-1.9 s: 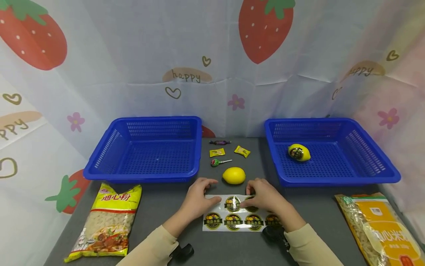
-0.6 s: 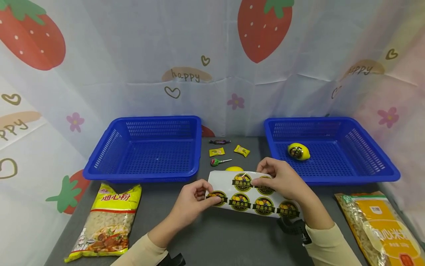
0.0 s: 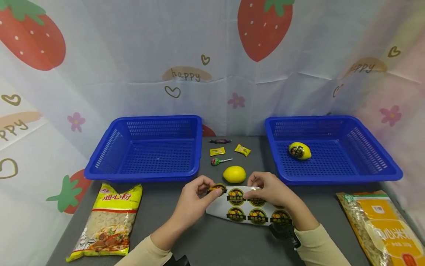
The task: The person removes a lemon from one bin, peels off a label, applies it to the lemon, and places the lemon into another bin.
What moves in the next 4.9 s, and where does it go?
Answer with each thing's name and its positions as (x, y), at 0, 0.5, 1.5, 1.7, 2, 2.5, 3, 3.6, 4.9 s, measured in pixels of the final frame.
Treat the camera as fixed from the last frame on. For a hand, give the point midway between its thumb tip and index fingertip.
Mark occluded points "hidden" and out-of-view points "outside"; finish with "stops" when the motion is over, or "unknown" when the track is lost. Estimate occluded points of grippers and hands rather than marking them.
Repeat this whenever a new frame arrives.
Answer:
yellow lemon: (234, 174) (234, 174) (234, 174) (233, 175) (235, 175) (228, 188) (229, 189) (228, 187) (227, 185)
right hand: (242, 188) (241, 187) (234, 166) (230, 169) (228, 168) (224, 179) (224, 179) (226, 175) (223, 172)

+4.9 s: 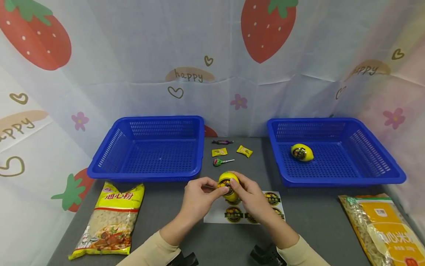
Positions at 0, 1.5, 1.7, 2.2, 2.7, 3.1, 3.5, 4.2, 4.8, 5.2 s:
round black and gold label: (226, 185) (234, 182) (233, 184) (232, 184) (232, 187) (233, 188) (229, 185) (231, 182) (236, 181) (237, 180)
left hand: (221, 185) (224, 179) (225, 178) (224, 178) (223, 179) (223, 179) (228, 175) (225, 170) stops
right hand: (225, 173) (233, 169) (231, 169) (229, 172) (229, 170) (230, 169) (233, 171) (233, 167) (236, 166) (237, 166)

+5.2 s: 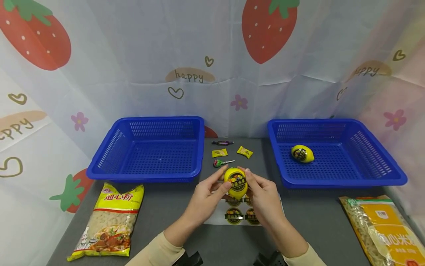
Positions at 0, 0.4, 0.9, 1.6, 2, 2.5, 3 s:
yellow lemon: (236, 183) (233, 184) (233, 184) (234, 183) (241, 184) (274, 169) (295, 162)
round black and gold label: (237, 181) (237, 182) (237, 182) (240, 183) (246, 183) (280, 166) (302, 157)
left hand: (227, 171) (228, 175) (227, 175) (229, 173) (235, 172) (266, 160) (285, 154)
right hand: (237, 167) (253, 161) (300, 146) (377, 151) (374, 163) unknown

